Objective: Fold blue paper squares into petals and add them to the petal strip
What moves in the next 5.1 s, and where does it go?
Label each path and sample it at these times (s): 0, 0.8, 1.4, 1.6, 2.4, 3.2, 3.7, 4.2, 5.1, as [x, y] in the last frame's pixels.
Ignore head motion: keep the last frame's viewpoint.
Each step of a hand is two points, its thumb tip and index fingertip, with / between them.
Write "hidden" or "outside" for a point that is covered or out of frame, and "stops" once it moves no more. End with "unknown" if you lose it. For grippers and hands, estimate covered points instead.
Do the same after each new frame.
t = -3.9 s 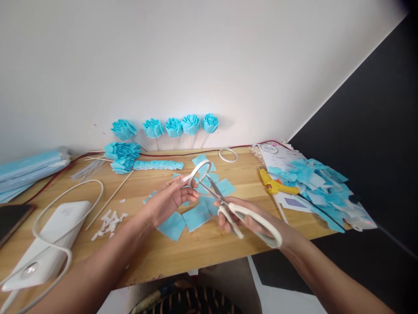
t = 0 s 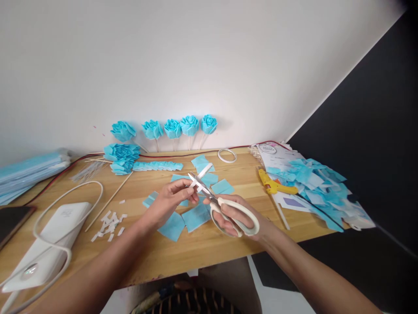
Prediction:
white-handled scissors: [218, 202] [214, 207] [222, 219] [226, 215] [223, 211] [222, 209] [222, 208] [218, 212] [225, 214]
thin white tape roll: [202, 174] [200, 176] [195, 175] [196, 175] [201, 175] [200, 175] [201, 177] [199, 181] [204, 179]
left hand: [195, 188]/[199, 191] [193, 185]/[196, 194] [186, 177]/[191, 190] [187, 179]/[194, 191] [192, 187]/[198, 197] [191, 187]/[197, 196] [194, 186]/[198, 197] [193, 187]/[192, 202] [196, 189]/[191, 205]
right hand: [221, 204]/[204, 206] [209, 215]/[201, 202] [221, 229]/[206, 221] [232, 218]/[212, 219] [227, 214]/[206, 214] [222, 213]/[206, 213] [220, 214]/[206, 212] [213, 218]/[210, 209] [234, 214]/[210, 219]

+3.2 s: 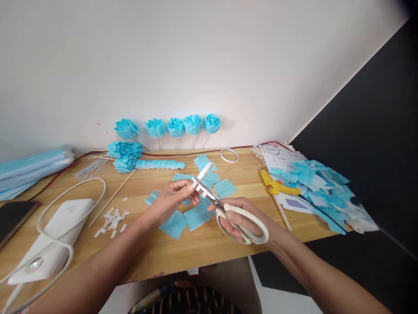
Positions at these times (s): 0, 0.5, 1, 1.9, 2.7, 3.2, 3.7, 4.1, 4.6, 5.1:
white-handled scissors: [225, 208] [225, 207] [220, 211] [228, 213] [225, 219] [220, 228] [219, 226] [216, 231] [220, 239] [214, 225]
thin white tape roll: [203, 174] [204, 176] [202, 180] [207, 178] [206, 183] [209, 194] [194, 185] [190, 186] [178, 177] [187, 187]
left hand: [194, 186]/[199, 195] [197, 184]/[201, 196] [196, 186]/[195, 201] [199, 188]/[193, 203] [198, 189]/[197, 203] [199, 198]/[201, 204] [196, 188]/[196, 198] [192, 187]/[191, 199] [180, 175]/[182, 187] [190, 191]/[190, 200]
right hand: [225, 212]/[208, 212] [223, 213]/[209, 211] [216, 217]/[212, 208] [237, 213]/[212, 218] [216, 230]/[213, 222] [214, 242]/[214, 232] [215, 235]/[214, 224] [213, 247]/[200, 232] [211, 271]/[201, 241] [210, 238]/[198, 228]

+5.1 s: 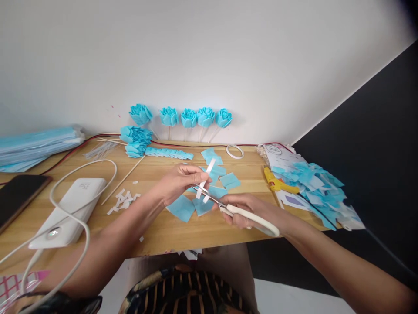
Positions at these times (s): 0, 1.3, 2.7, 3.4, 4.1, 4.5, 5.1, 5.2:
white-handled scissors: [229, 208] [227, 210] [237, 205] [239, 203] [242, 203] [240, 204] [237, 205] [236, 205]
thin white tape roll: [208, 172] [210, 174] [202, 165] [208, 168] [213, 173] stops
left hand: [212, 175]/[208, 185] [212, 179]/[208, 189] [198, 156]/[208, 167] [195, 153]/[219, 168] [197, 159]/[221, 175] [201, 162]/[222, 177] [209, 166]/[220, 182] [211, 169]/[216, 183]
right hand: [226, 219]/[211, 211] [225, 223]/[209, 212] [239, 215]/[222, 211] [244, 205]/[224, 211] [250, 205]/[226, 213] [245, 205]/[226, 213] [239, 212]/[222, 214] [237, 213]/[221, 214]

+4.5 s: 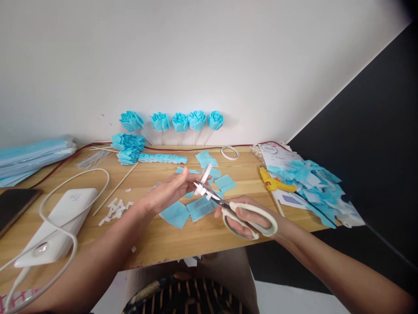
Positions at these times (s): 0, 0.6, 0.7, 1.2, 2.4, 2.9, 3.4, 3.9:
white-handled scissors: [231, 208] [229, 209] [228, 209] [223, 214] [319, 208] [273, 195] [257, 196] [263, 197]
thin white tape roll: [205, 176] [204, 178] [204, 179] [200, 178] [229, 152] stops
left hand: [189, 167]/[212, 181] [198, 171]/[210, 186] [200, 174]/[207, 188] [202, 182]/[201, 188] [231, 155]/[231, 159] [240, 156]/[243, 149] [213, 212]/[218, 207] [222, 210]/[222, 200]
right hand: [235, 209]/[217, 218] [229, 217]/[214, 219] [227, 218]/[213, 219] [218, 225]/[215, 225] [318, 203]/[296, 208] [273, 190]/[264, 186] [261, 191]/[254, 186] [267, 192]/[259, 187]

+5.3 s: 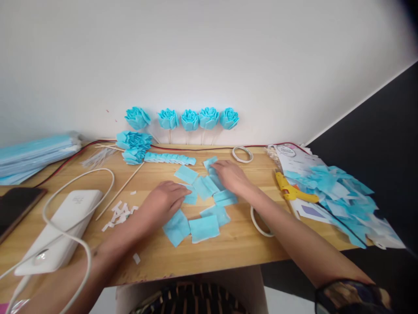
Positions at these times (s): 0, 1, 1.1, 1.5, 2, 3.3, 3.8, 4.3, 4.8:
blue paper square with white back: [217, 215] [217, 215] [217, 215] [217, 215] [217, 215] [224, 195] [209, 183] [212, 190] [209, 185]
left hand: [183, 197]/[191, 195] [124, 255]/[134, 232] [124, 240]/[133, 217] [146, 238]/[161, 226] [207, 241]/[216, 233] [222, 205]/[222, 186] [208, 184]/[203, 195] [210, 189]/[200, 199] [206, 180]/[205, 187]
right hand: [219, 171]/[210, 168] [227, 238]/[207, 226] [231, 237]/[212, 224] [243, 224]/[229, 215] [239, 222]/[235, 221] [234, 197]/[236, 205] [229, 172]/[217, 168] [214, 185]/[205, 161] [217, 181]/[213, 160]

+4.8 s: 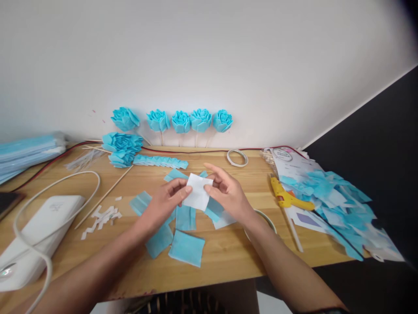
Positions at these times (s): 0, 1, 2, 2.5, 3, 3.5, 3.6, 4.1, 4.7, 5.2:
blue paper square with white back: [198, 192] [198, 190] [194, 187] [196, 187] [193, 185] [195, 181] [198, 177] [196, 177] [195, 177] [202, 172]
left hand: [192, 187]/[193, 194] [197, 194]/[192, 199] [194, 195]/[188, 202] [194, 189]/[188, 200] [194, 196]/[190, 198] [182, 179]/[184, 179] [182, 179]/[186, 174] [194, 189]/[190, 185] [184, 182]/[182, 187] [174, 173]/[176, 166]
right hand: [205, 187]/[202, 165] [208, 183]/[207, 162] [208, 186]/[207, 186] [209, 184]/[206, 171] [207, 186]/[203, 170] [206, 189]/[203, 165] [208, 185]/[208, 161] [208, 184]/[208, 161] [206, 187]/[205, 163] [211, 182]/[211, 160]

